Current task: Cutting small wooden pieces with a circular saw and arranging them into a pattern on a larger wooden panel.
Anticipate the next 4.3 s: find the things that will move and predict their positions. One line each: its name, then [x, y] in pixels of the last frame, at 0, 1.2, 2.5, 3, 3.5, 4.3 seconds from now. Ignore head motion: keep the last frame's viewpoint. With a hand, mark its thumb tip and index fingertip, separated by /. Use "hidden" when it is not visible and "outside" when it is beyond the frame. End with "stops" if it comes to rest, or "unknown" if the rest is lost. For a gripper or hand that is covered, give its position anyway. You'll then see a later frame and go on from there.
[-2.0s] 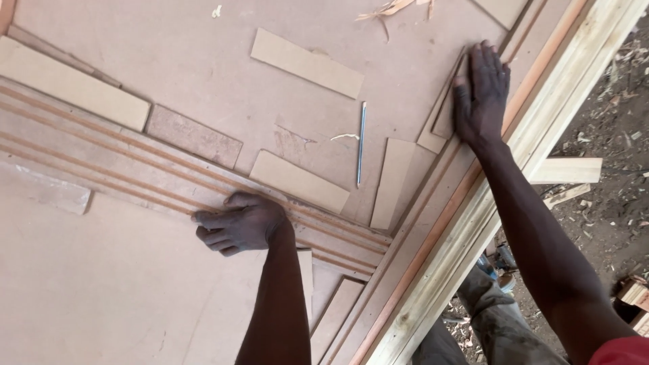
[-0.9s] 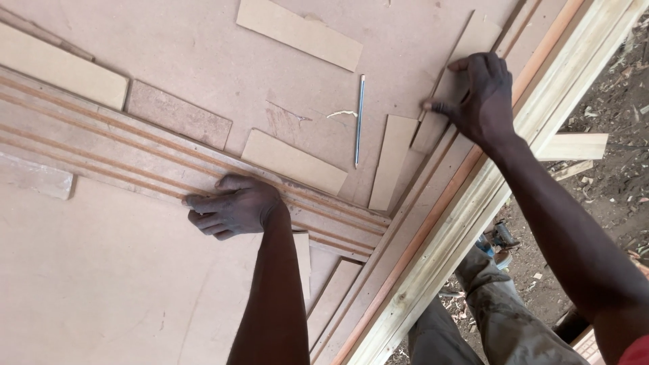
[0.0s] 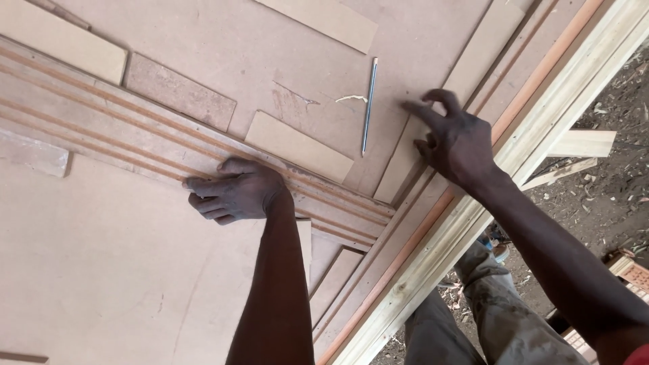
short tan wooden strip: [401, 160] [407, 160] [429, 137] stops
tapered brown wooden piece: [424, 162] [408, 170] [409, 172] [420, 157] [411, 167] [401, 178]
right hand: [419, 143]/[407, 109] [405, 161]/[404, 147] [404, 172]/[397, 149] [408, 173]/[404, 163] [416, 172]/[426, 170] [395, 177]/[403, 171]

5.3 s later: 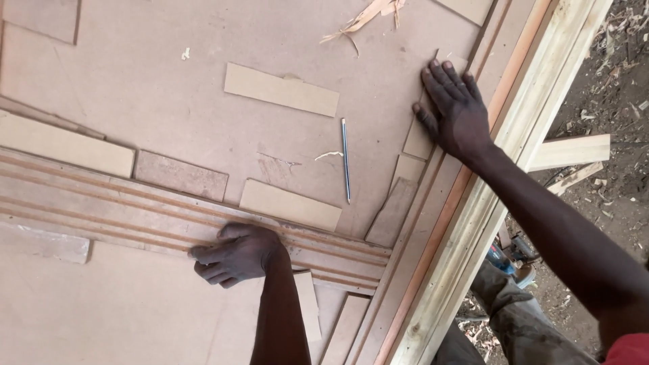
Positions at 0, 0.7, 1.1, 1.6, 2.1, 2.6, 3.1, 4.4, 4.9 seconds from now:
curled wood shaving: [370, 14] [350, 23] [377, 39] [377, 39] [377, 39] [373, 35] [384, 31] stops
right hand: [415, 105]/[424, 68] [363, 31]/[367, 34] outside unknown

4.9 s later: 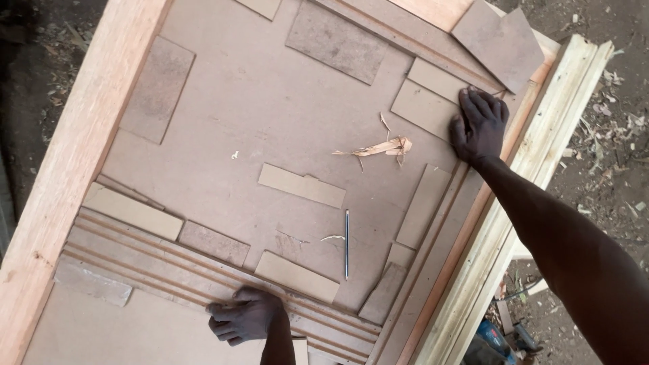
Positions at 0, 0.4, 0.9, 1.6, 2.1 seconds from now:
right hand: [456, 116]/[461, 91] [488, 109]/[506, 88] [503, 105]/[518, 94] [505, 101]/[518, 95] [499, 101]/[517, 91]

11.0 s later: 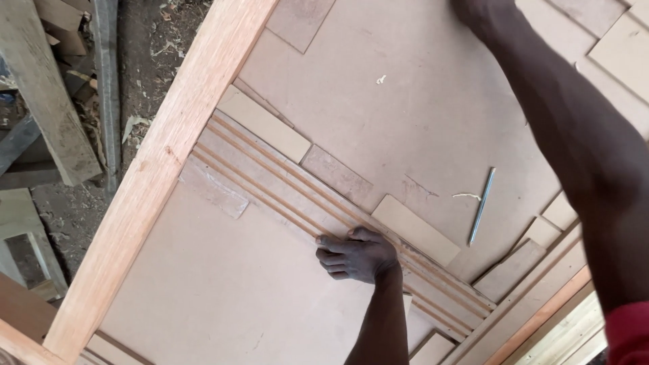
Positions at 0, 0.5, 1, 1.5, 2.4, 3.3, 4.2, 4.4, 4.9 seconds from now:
left hand: [351, 236]/[321, 240] [348, 233]/[319, 240] [349, 232]/[323, 239] [354, 235]/[327, 239] [358, 233]/[332, 237] [364, 234]/[340, 238] [344, 227]/[325, 238] [461, 255]/[454, 254] outside

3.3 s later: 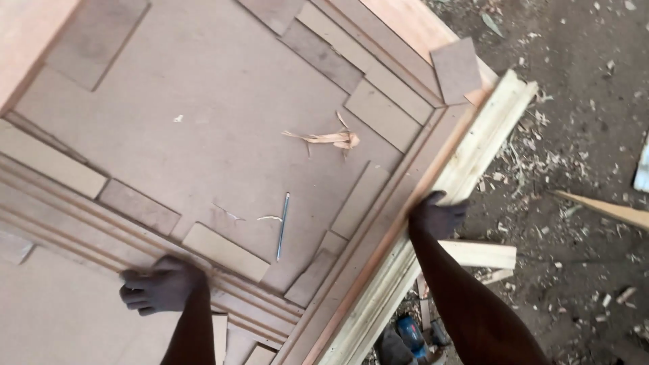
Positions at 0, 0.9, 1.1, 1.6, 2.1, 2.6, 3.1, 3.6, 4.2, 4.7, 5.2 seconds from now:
square brown board: [456, 71] [489, 193] [496, 221] [434, 290] [403, 246] [385, 239] [378, 239] [378, 238] [409, 254] [429, 276] [402, 266]
small brown offcut: hidden hidden hidden [364, 225] [364, 225] [364, 225] [364, 225] [360, 224] [415, 245] [490, 273] [408, 233]
narrow tan offcut: hidden hidden hidden [347, 247] [347, 247] [347, 247] [347, 247] [347, 247] [409, 255] [490, 265] [238, 186]
left hand: [155, 264]/[129, 271] [149, 257]/[124, 272] [246, 272]/[236, 273] [420, 284]/[393, 265] [408, 247]/[386, 235] [392, 241]/[385, 238] [390, 242]/[382, 237] [394, 240]/[385, 234] [403, 248]/[395, 236] [426, 291]/[415, 276] [268, 184]/[255, 183]
right hand: [445, 192]/[469, 201] [479, 117]/[494, 110] [493, 224]/[484, 220] [429, 358]/[420, 352] [406, 355]/[411, 364] [416, 307]/[418, 302] [411, 279]/[419, 277] [366, 229]/[361, 211] [343, 252]/[353, 234] [471, 285]/[474, 285] [399, 257]/[401, 230]

